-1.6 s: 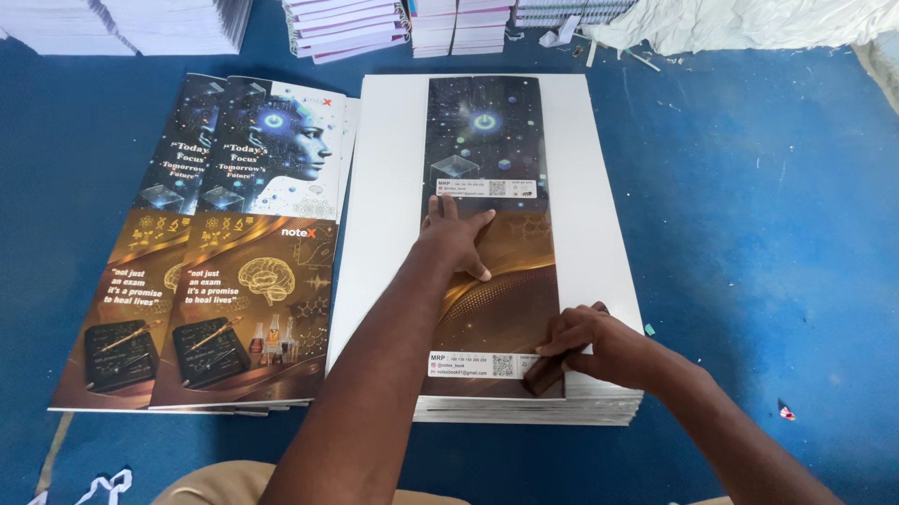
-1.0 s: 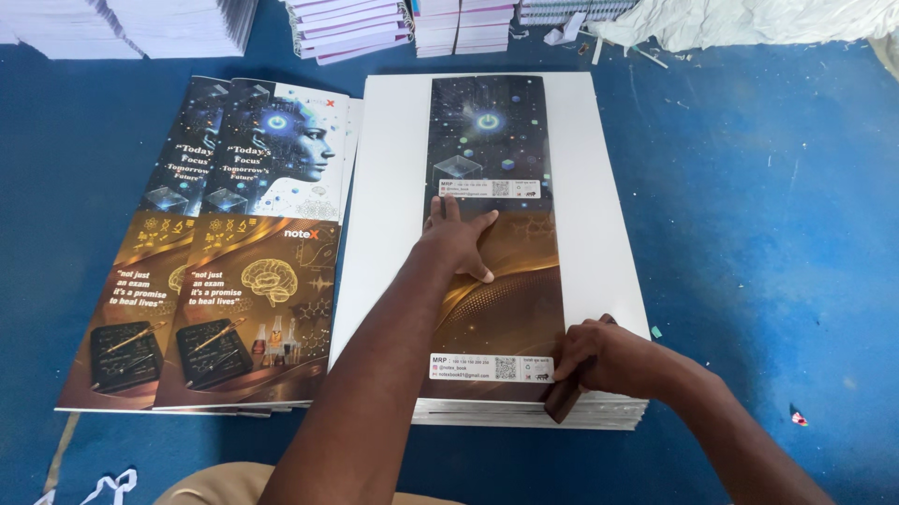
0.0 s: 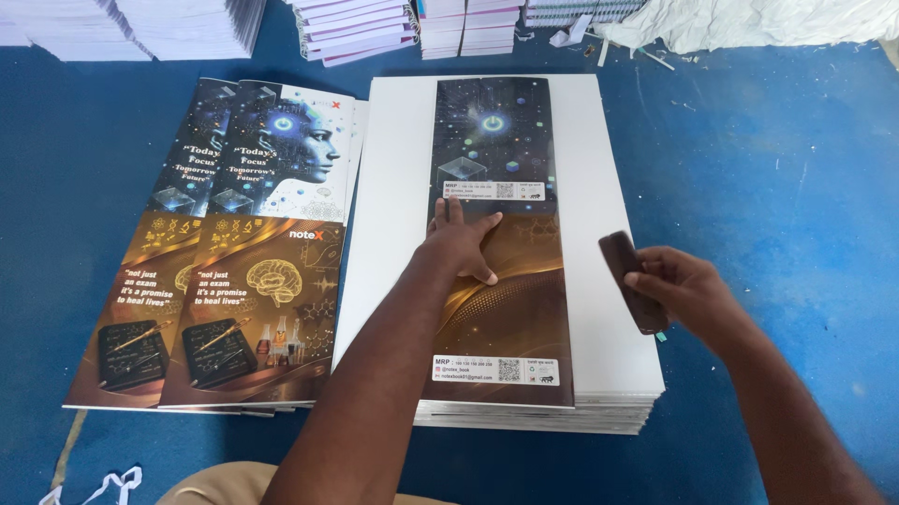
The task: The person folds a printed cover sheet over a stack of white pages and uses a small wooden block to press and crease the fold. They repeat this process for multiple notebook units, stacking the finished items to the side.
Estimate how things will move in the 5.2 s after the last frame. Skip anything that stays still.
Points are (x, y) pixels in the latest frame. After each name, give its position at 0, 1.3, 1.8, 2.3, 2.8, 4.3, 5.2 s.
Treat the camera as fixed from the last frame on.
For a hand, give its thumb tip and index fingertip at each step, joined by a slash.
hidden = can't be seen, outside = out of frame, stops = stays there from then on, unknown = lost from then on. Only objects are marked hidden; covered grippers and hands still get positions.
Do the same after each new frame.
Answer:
small wooden block: (632, 282) (658, 288) stops
printed notebook cover sheet: (499, 227) (499, 227) (499, 227) (499, 227) (500, 222) (481, 214) (433, 220)
left hand: (493, 287)/(498, 212) (494, 287)/(498, 212) (495, 287)/(499, 212) (493, 280)/(497, 208) (505, 257)/(489, 202) (546, 202)/(488, 166) (452, 184)/(426, 168)
right hand: (634, 275)/(631, 263) (667, 266)/(675, 246) (592, 265)/(617, 205) (561, 279)/(591, 232) (565, 273)/(579, 257) (544, 244)/(528, 213) (535, 256)/(518, 258)

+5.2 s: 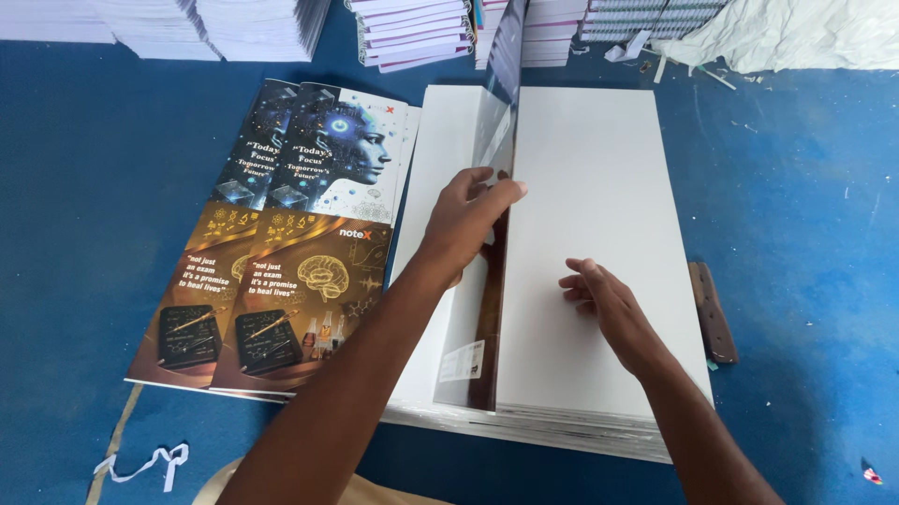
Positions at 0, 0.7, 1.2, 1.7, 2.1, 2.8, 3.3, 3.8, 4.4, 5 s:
printed notebook cover sheet: (492, 224) (440, 210) (370, 197) (302, 199) (270, 214) (267, 218) (255, 214) (253, 214) (253, 214) (239, 212)
pile of folded covers: (295, 227) (295, 227) (295, 227) (295, 227) (295, 227) (295, 227) (295, 227) (295, 227) (345, 225) (335, 224)
left hand: (518, 190)/(486, 174) (429, 178)/(420, 187) (326, 169)/(321, 138) (239, 185)/(233, 154) (209, 226)/(223, 206) (243, 258)/(220, 222) (223, 257)/(210, 233) (233, 259)/(220, 215) (392, 258)/(378, 217) (378, 257)/(375, 224)
right hand: (591, 266)/(569, 267) (582, 274)/(566, 270) (574, 275)/(565, 268) (568, 278)/(567, 267) (561, 282)/(570, 266) stops

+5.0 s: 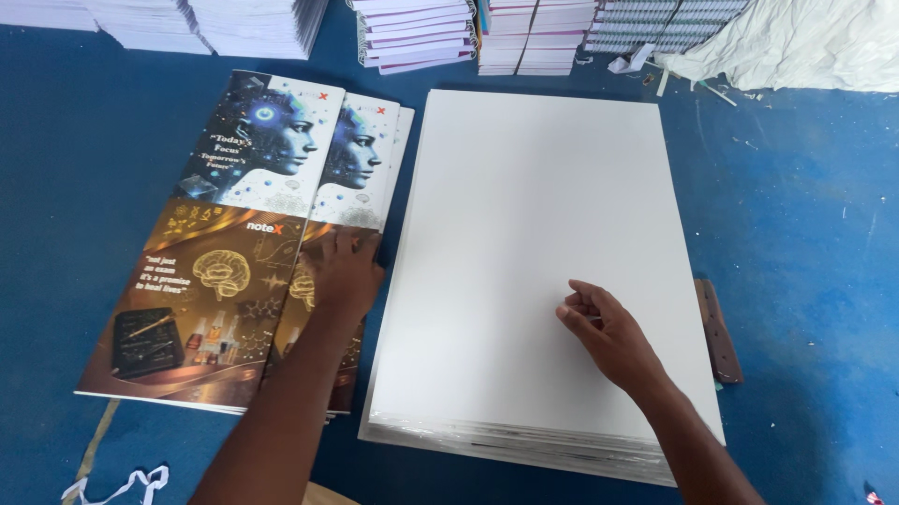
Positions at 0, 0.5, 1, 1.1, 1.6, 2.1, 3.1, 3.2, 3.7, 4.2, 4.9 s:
printed notebook cover sheet: (235, 224) (210, 221) (200, 220) (215, 221) stops
printed notebook cover sheet: (542, 254) (542, 254) (542, 254) (542, 254) (542, 254) (542, 254) (542, 254) (542, 254) (552, 249) (561, 248) (561, 250)
pile of folded covers: (334, 238) (315, 237) (305, 237) (313, 239) stops
left hand: (376, 272)/(374, 239) (354, 267)/(350, 236) (341, 262)/(338, 234) (344, 255)/(332, 231) (406, 265)/(404, 278) (461, 310)/(445, 279) (461, 309)/(446, 277) (460, 308)/(445, 277) (460, 308)/(444, 277) (458, 302)/(446, 273) (421, 283)/(408, 274)
right hand: (565, 311)/(575, 287) (562, 311)/(574, 288) (567, 311)/(577, 288) (568, 311)/(578, 288) (570, 312)/(581, 289) (585, 322)/(590, 291) (650, 304)/(707, 279) (651, 307)/(707, 284) (667, 304)/(712, 287) (703, 297)/(720, 280) (715, 294)/(723, 282)

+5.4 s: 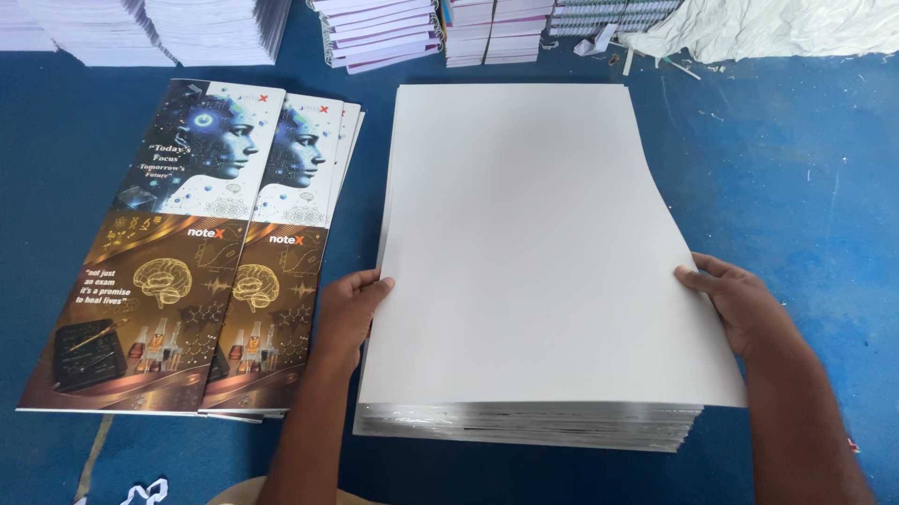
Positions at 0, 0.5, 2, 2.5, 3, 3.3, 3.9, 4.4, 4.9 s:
printed notebook cover sheet: (534, 237) (538, 238) (618, 238) (621, 234) (611, 235) (612, 236) (610, 232) (588, 228) (569, 220)
left hand: (391, 282)/(385, 275) (397, 285)/(385, 272) (467, 286)/(459, 271) (480, 281)/(473, 270) (478, 280)/(476, 288) (478, 280)/(488, 254) (496, 263)/(494, 276) (491, 249)/(499, 266) (495, 224)/(503, 260)
right hand: (678, 272)/(686, 262) (690, 270)/(690, 263) (785, 223)/(780, 236) (751, 214)/(738, 222) (689, 216)/(675, 204) (662, 226)/(655, 205) (598, 251)/(590, 234) (568, 258)/(556, 240) (537, 264)/(527, 244)

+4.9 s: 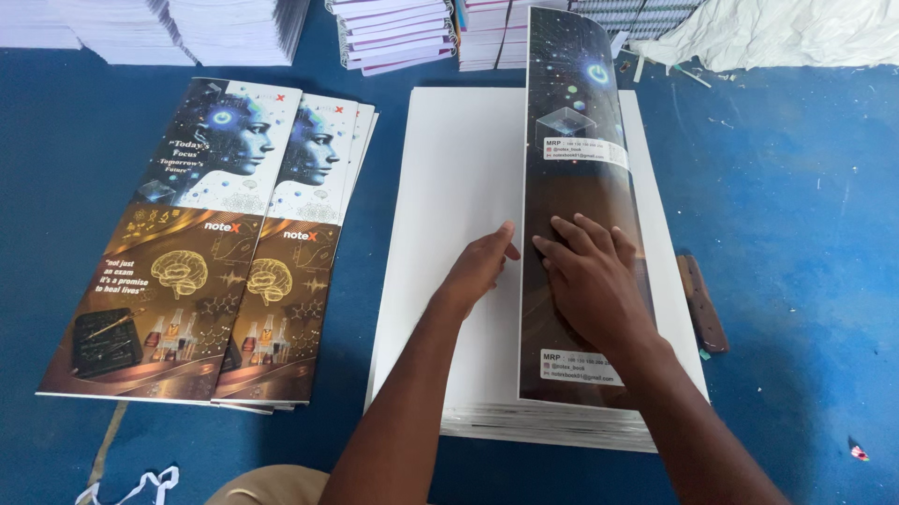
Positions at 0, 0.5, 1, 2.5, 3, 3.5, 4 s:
printed notebook cover sheet: (582, 222) (569, 219) (567, 223) (554, 233) stops
left hand: (507, 224)/(514, 260) (511, 238)/(510, 260) (507, 240)/(494, 265) (476, 254)/(469, 238) (480, 253)/(481, 231) (519, 265)/(515, 250) (531, 268)/(538, 220)
right hand: (550, 264)/(540, 245) (546, 256)/(541, 232) (574, 216)/(598, 170) (545, 234)/(569, 188) (545, 236)/(568, 191) (546, 237)/(568, 192) (544, 240)/(566, 198)

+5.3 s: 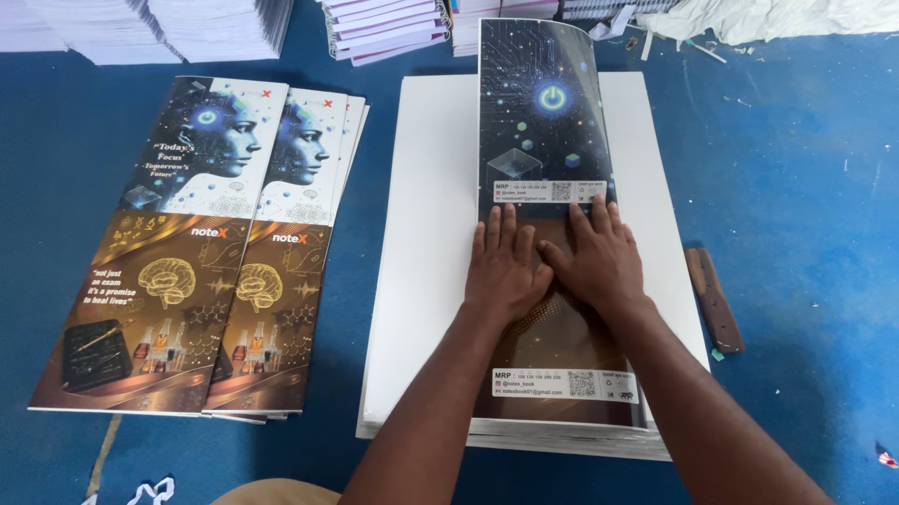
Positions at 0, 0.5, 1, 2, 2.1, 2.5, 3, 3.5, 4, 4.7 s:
small wooden block: (714, 299) (714, 299) (714, 299) (714, 299) (714, 299) (714, 299) (714, 299) (714, 300) (715, 301) (681, 230)
right hand: (544, 244)/(577, 201) (542, 248)/(580, 205) (549, 246)/(578, 208) (553, 257)/(574, 216) (550, 258)/(570, 217) (549, 259)/(569, 219) (551, 265)/(574, 221) (631, 249)/(626, 240) (715, 284)/(729, 272) (686, 237)/(681, 219)

